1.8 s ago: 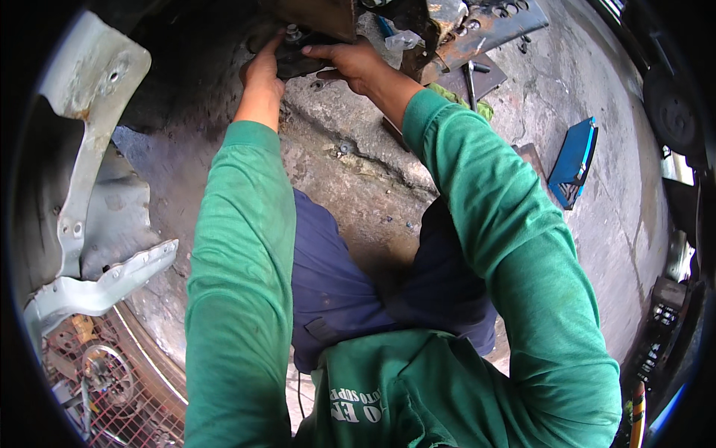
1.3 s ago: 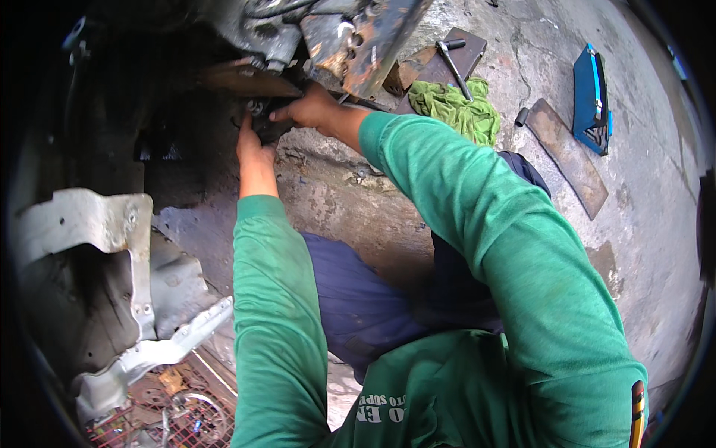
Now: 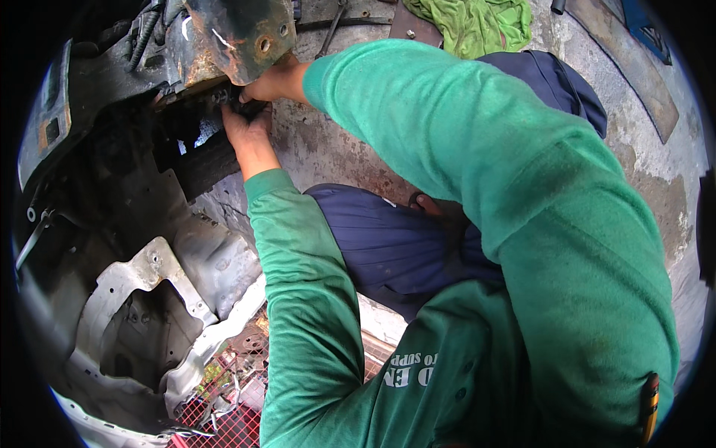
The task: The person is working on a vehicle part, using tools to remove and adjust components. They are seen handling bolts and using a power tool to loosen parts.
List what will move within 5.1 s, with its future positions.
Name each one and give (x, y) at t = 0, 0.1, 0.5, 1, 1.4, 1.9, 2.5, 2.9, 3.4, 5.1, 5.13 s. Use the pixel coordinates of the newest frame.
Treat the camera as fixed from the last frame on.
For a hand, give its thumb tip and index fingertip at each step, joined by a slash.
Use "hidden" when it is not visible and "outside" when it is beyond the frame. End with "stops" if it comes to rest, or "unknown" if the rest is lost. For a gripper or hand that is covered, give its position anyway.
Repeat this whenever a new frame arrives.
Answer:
black mount with rusty steel plate: (237, 99) (234, 102) (237, 95) (244, 85) (246, 73) (249, 70) (256, 58) (251, 52) (245, 47) (263, 85) (263, 87)
left hand: (224, 99)/(238, 83) (222, 97)/(236, 81) (224, 101)/(238, 83) (235, 92)/(244, 80) (236, 86)/(245, 75) (236, 78)/(246, 72) (241, 66)/(248, 62) (239, 63)/(245, 59) (233, 61)/(240, 57) (230, 68)/(244, 49) (228, 70)/(242, 51)
right hand: (242, 103)/(237, 71) (238, 100)/(234, 66) (239, 100)/(235, 68) (248, 96)/(252, 64) (250, 91)/(254, 57) (256, 86)/(259, 58) (260, 74)/(262, 57) (262, 69)/(259, 52) (264, 62)/(257, 44) (247, 75)/(254, 61) (246, 76)/(252, 62)

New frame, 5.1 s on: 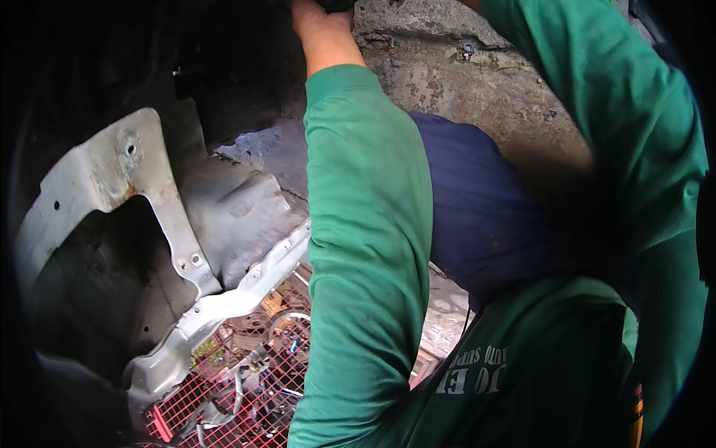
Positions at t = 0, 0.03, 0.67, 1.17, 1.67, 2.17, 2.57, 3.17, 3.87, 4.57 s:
black mount with rusty steel plate: (335, 3) (334, 5) (318, 4) (307, 4) (300, 9) (303, 7) (304, 5) (317, 8) (331, 12) outside

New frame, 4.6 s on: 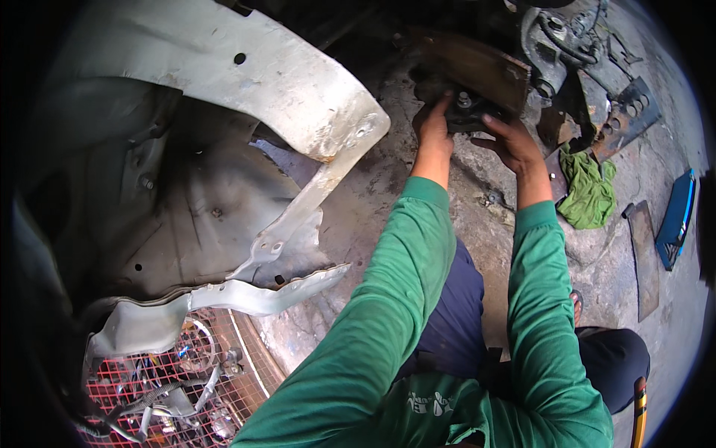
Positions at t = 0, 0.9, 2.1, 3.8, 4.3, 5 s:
black mount with rusty steel plate: (469, 99) (447, 102) hidden (427, 105) (458, 95) (462, 99)
left hand: (447, 91)/(443, 89) (428, 90)/(433, 92) (433, 78)/(451, 80) (439, 73)/(454, 75) (434, 81)/(446, 79) (440, 91)/(441, 91)
right hand: (484, 118)/(481, 105) (463, 108)/(464, 101) (484, 118)/(475, 106) unknown

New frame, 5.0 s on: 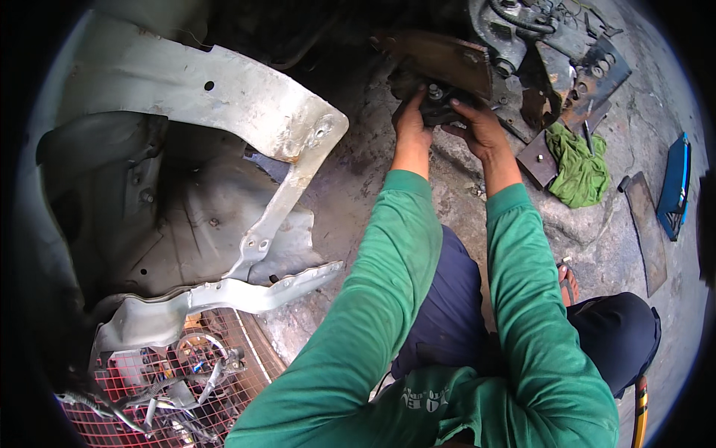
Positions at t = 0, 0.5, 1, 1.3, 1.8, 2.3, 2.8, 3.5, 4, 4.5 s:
black mount with rusty steel plate: (440, 91) (438, 89) (438, 92) (434, 96) (426, 95) (433, 91) (432, 90) (445, 114) (437, 109) (434, 85)
right hand: (452, 101)/(452, 89) (448, 98)/(449, 91) (441, 105)/(443, 96) (442, 108)/(444, 92) (441, 106)/(442, 88) (444, 104)/(442, 91) (441, 104)/(438, 91) (441, 99)/(434, 93) (440, 101)/(432, 94) (441, 104)/(437, 90)

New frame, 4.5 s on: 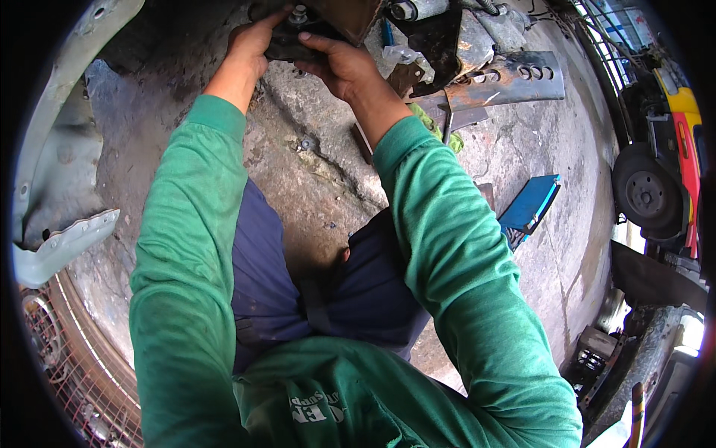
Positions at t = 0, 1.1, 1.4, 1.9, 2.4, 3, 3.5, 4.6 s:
black mount with rusty steel plate: (305, 19) (299, 48) (301, 52) (292, 45) (293, 41) hidden hidden (302, 19)
left hand: (281, 9)/(281, 13) (287, 8)/(296, 11) (289, 4)/(298, 6) (287, 8)/(295, 10) (281, 10)/(291, 12) (291, 3)/(300, 6) (290, 3)/(299, 7) (284, 7)/(286, 10)

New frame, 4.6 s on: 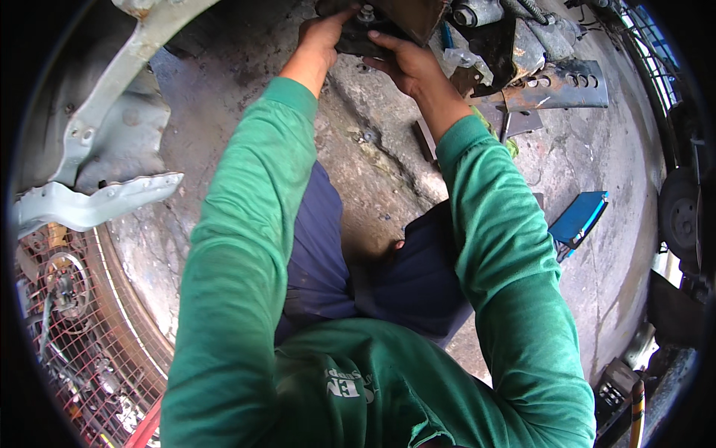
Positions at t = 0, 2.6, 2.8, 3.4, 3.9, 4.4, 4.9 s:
black mount with rusty steel plate: (370, 18) (367, 26) (355, 41) (368, 52) (373, 20) stops

